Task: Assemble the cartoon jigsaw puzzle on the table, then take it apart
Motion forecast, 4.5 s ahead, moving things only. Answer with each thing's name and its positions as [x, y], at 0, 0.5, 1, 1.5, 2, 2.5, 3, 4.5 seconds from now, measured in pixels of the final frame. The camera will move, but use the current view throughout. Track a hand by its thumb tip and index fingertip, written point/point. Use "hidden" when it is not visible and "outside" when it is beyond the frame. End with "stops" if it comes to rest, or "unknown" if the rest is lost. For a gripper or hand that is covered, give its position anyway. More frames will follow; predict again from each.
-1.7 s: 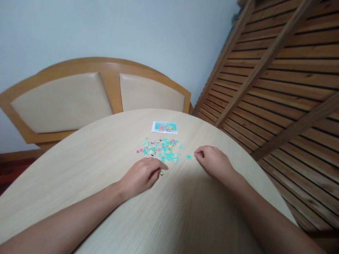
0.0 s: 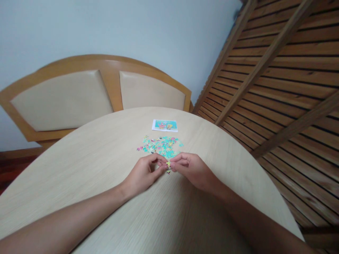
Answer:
yellow jigsaw piece: [168, 164] [169, 165] [170, 167] [170, 172] [169, 174] stops
left hand: [167, 165]/[169, 166] [166, 166]/[169, 167] [169, 170]/[169, 168] [168, 176]/[171, 173] [166, 179]/[170, 175] [167, 179]/[170, 176] [168, 179]/[172, 178] [170, 179]/[169, 177]
right hand: [167, 165]/[169, 164] [171, 169]/[169, 165] [171, 171]/[173, 170] [171, 177]/[173, 173] [171, 179]/[171, 174] [173, 178]/[172, 175] [171, 179]/[171, 176] [172, 176]/[172, 178]

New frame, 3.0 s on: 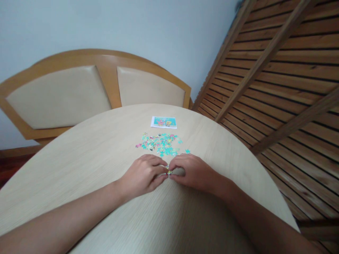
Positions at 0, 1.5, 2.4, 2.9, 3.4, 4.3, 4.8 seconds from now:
left hand: [167, 176]/[171, 174] [169, 176]/[168, 174] [169, 176]/[169, 174] [167, 174]/[172, 172] [163, 169]/[166, 171] stops
right hand: [170, 176]/[170, 173] [171, 173]/[171, 175] [177, 153]/[176, 138] [187, 153]/[181, 151] [184, 165]/[184, 163] [181, 170]/[181, 167] [187, 171]/[180, 168]

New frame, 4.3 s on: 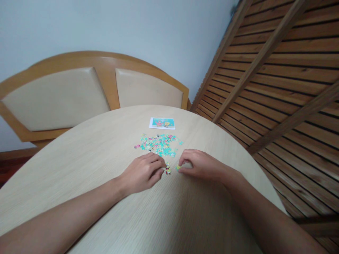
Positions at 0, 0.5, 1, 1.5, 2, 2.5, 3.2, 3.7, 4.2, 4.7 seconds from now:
left hand: [163, 170]/[167, 170] [163, 170]/[166, 169] [163, 171]/[169, 169] [162, 171]/[169, 170] [163, 171]/[169, 171] [163, 172]/[170, 171] stops
right hand: [180, 170]/[179, 168] [186, 171]/[178, 168] [183, 166]/[175, 166] [178, 170]/[174, 168] [177, 168]/[174, 166] [176, 168]/[175, 166] [175, 166]/[174, 165] [174, 167]/[174, 167] [173, 157]/[171, 152] [178, 151]/[175, 142]

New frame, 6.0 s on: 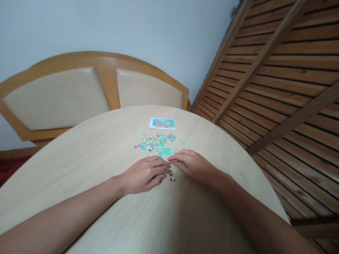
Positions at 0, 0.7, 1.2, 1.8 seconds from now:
yellow and black jigsaw piece: [173, 178] [171, 170] [167, 169] [166, 169]
yellow jigsaw piece: [173, 174] [172, 167] [168, 166] [167, 166]
left hand: [165, 176]/[172, 175] [162, 167]/[166, 164] [164, 168]/[167, 164] [165, 169]/[166, 167]
right hand: [173, 162]/[168, 162] [170, 176]/[170, 166] [166, 175]/[167, 166] [165, 175]/[167, 167]

